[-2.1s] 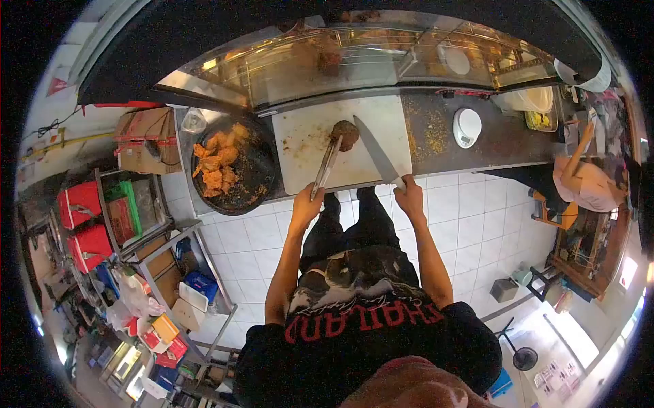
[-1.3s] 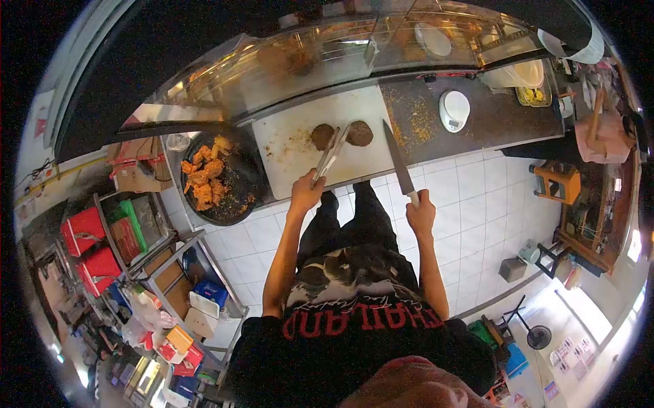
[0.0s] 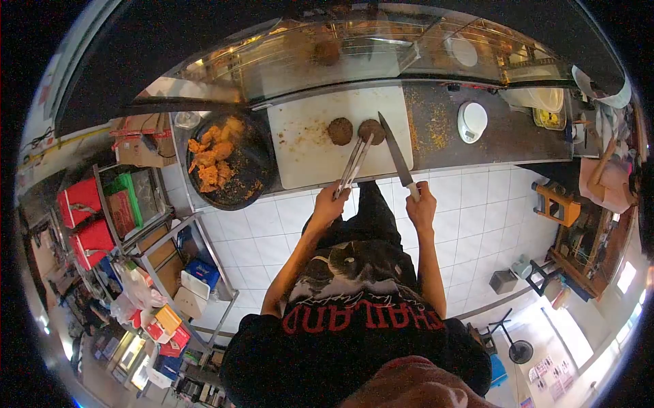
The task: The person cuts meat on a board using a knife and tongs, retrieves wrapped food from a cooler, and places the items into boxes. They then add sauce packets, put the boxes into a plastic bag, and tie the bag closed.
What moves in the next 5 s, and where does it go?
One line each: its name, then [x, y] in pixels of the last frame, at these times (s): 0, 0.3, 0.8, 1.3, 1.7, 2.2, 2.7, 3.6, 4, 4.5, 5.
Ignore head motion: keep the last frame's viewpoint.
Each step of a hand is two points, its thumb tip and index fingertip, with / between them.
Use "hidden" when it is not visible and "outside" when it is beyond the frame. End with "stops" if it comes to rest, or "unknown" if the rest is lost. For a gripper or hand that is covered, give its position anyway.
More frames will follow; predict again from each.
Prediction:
large kitchen knife: [399, 159] [398, 156] [400, 167] [398, 193] [401, 189] [402, 183] [409, 145] [405, 157] [396, 167] [391, 166] [391, 171]
metal tongs: [354, 164] [351, 166] [355, 170] [350, 161] [350, 168] [358, 172] [353, 166] [352, 165] [354, 170] [350, 175] [346, 175]
brown meat patty: [372, 132] [369, 132] [371, 132] [370, 133] [371, 135] [373, 131] [374, 130] [369, 135] [368, 138] stops
right hand: [413, 196]/[417, 187] [414, 192]/[418, 185] [411, 204]/[416, 196] [410, 229]/[415, 222] [412, 226]/[418, 220] [413, 218]/[419, 211] [430, 181]/[433, 170] [424, 190]/[426, 182] [412, 205]/[415, 197] [403, 208]/[408, 199] [399, 209]/[406, 202]

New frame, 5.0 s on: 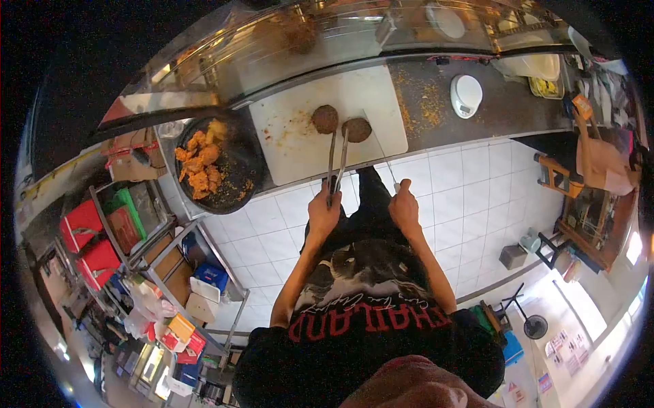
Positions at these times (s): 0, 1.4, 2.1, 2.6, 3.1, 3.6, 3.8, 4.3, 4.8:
large kitchen knife: [384, 155] [363, 124] [355, 125] [353, 134] [353, 127] [382, 152] [385, 136] [362, 134] [374, 166]
metal tongs: [336, 165] [335, 163] [331, 162] [333, 160] [335, 158] [340, 157] [347, 138] [311, 148] [307, 144]
brown meat patty: [357, 130] [357, 130] [357, 130] [357, 130] [357, 130] [360, 124] [367, 107] [369, 101] [369, 101]
brown meat patty: [325, 119] [325, 119] [325, 119] [325, 119] [325, 119] [325, 119] [325, 119] [325, 120] [331, 133]
left hand: [339, 193]/[330, 181] [331, 190]/[325, 176] [331, 189]/[325, 178] [329, 187]/[324, 173] [331, 185]/[327, 176] [339, 183]/[334, 172] [346, 161]/[344, 150] [317, 173]/[308, 163] [305, 170]/[298, 156]
right hand: [397, 195]/[403, 187] [377, 162]/[385, 157] [368, 162]/[376, 160] [368, 171]/[376, 170] [364, 163]/[375, 155] [390, 186]/[395, 188] [389, 166]/[397, 166] [384, 167]/[393, 164] [393, 197]/[401, 197]

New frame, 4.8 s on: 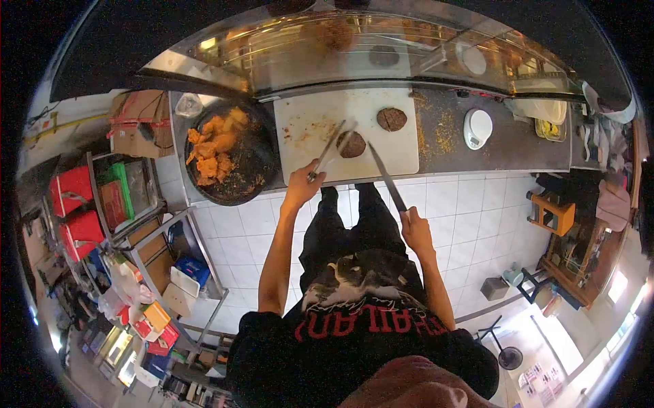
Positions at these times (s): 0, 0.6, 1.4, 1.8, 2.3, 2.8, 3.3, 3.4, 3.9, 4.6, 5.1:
large kitchen knife: [388, 182] [371, 147] [351, 133] [346, 134] [344, 134] [339, 138] [339, 136] [339, 138] [343, 160] [466, 175] [477, 164]
metal tongs: [330, 149] [327, 178] [325, 170] [324, 170] [325, 171] [324, 172] [325, 172] [325, 171] [294, 169] [409, 105] [408, 127]
left hand: [324, 174]/[318, 160] [320, 207]/[309, 188] [320, 196]/[313, 184] [320, 198]/[315, 187] [321, 198]/[314, 186] [319, 201]/[315, 190] [320, 203]/[316, 192] [321, 197]/[317, 186] [298, 201]/[289, 190] [394, 119]/[398, 105] [382, 145]/[388, 131]
right hand: [402, 212]/[409, 213] [378, 187]/[386, 186] [360, 172]/[372, 169] [361, 177]/[372, 174] [358, 170]/[368, 167] [356, 179]/[366, 178] [352, 176]/[361, 176] [355, 171]/[364, 168] [360, 194]/[367, 189] [449, 209]/[450, 214] [459, 195]/[460, 198]

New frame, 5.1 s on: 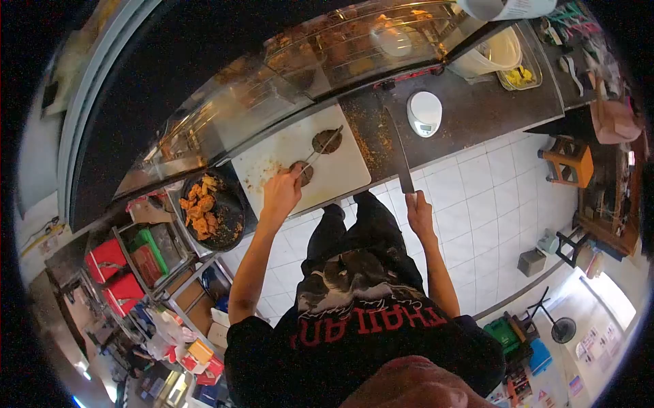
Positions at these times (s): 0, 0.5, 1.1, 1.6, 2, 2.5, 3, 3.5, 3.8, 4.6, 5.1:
large kitchen knife: [402, 161] [386, 157] [313, 153] [303, 153] stops
metal tongs: [318, 153] [306, 176] [264, 189] stops
blue and white takeout box: hidden hidden hidden [199, 405] [199, 405] [202, 404] [203, 402] outside outside [312, 398] [375, 327]
blue and white takeout box: hidden hidden hidden [203, 396] [203, 396] [203, 396] [203, 397] outside outside [291, 387] [343, 338]
left hand: [297, 180]/[299, 165] [297, 205]/[287, 185] [279, 205]/[269, 204] [214, 303]/[214, 292] [225, 378]/[225, 372] [231, 403]/[233, 404] [213, 406]/outside [214, 400]/[211, 405] outside [287, 390]/[287, 387] [333, 360]/[340, 356]
right hand: [408, 195]/[414, 198] [400, 190]/[406, 192] [336, 191]/[338, 176] [203, 355]/[191, 347] [208, 339]/[204, 336] outside [209, 405]/[208, 402] outside outside [321, 395]/[318, 393] [372, 319]/[374, 313]

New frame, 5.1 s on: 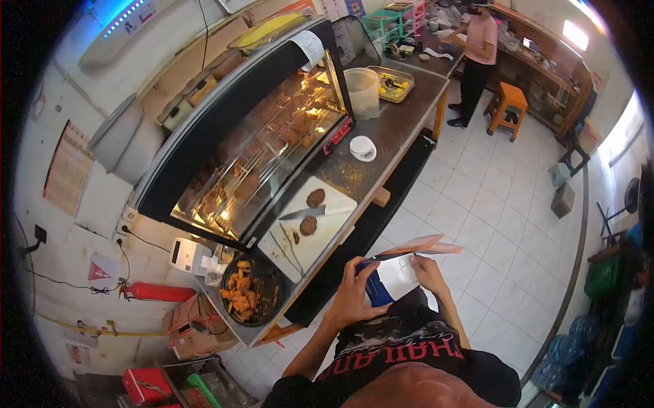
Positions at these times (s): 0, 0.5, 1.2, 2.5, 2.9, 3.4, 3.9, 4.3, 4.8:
blue and white takeout box: [414, 261] [425, 114] [410, 104] stops
blue and white takeout box: [386, 282] [391, 134] [383, 123] stops
red cooler lid: [138, 388] [138, 388] [138, 388] [138, 388] outside outside [126, 402] stops
left hand: [387, 303]/[374, 260] [383, 175]/[342, 169] [361, 324]/[354, 341] outside outside outside outside outside outside
right hand: [409, 261]/[411, 264] [408, 120]/[410, 116] [362, 181]/[357, 176] [162, 405]/[161, 405] [147, 401]/[147, 400] outside/[121, 407] [121, 404]/[112, 400] outside outside

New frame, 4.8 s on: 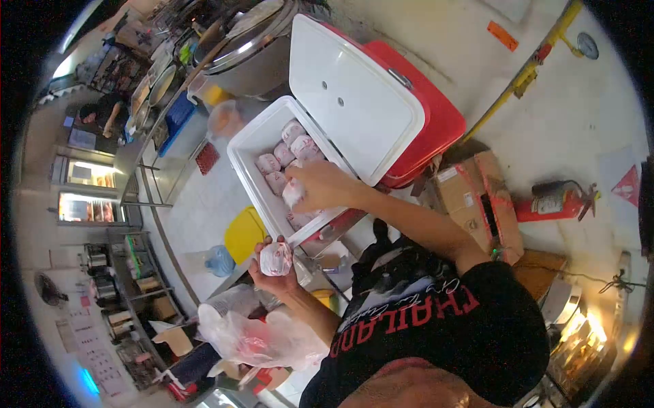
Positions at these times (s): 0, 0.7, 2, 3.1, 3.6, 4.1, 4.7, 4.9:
red cooler lid: [349, 97] [330, 161] hidden hidden outside stops
paper-wrapped food ball: [275, 259] [363, 369] outside outside outside outside outside outside
paper-wrapped food ball: [296, 194] [402, 268] outside outside outside outside outside outside
left hand: [250, 262]/[257, 243] [347, 379]/[346, 367] outside outside outside outside [513, 400]/[516, 397] [507, 394]/[511, 390]
right hand: [303, 206]/[290, 178] [425, 299]/[375, 195] outside outside outside outside [518, 406]/[525, 402] [514, 401]/[522, 396]

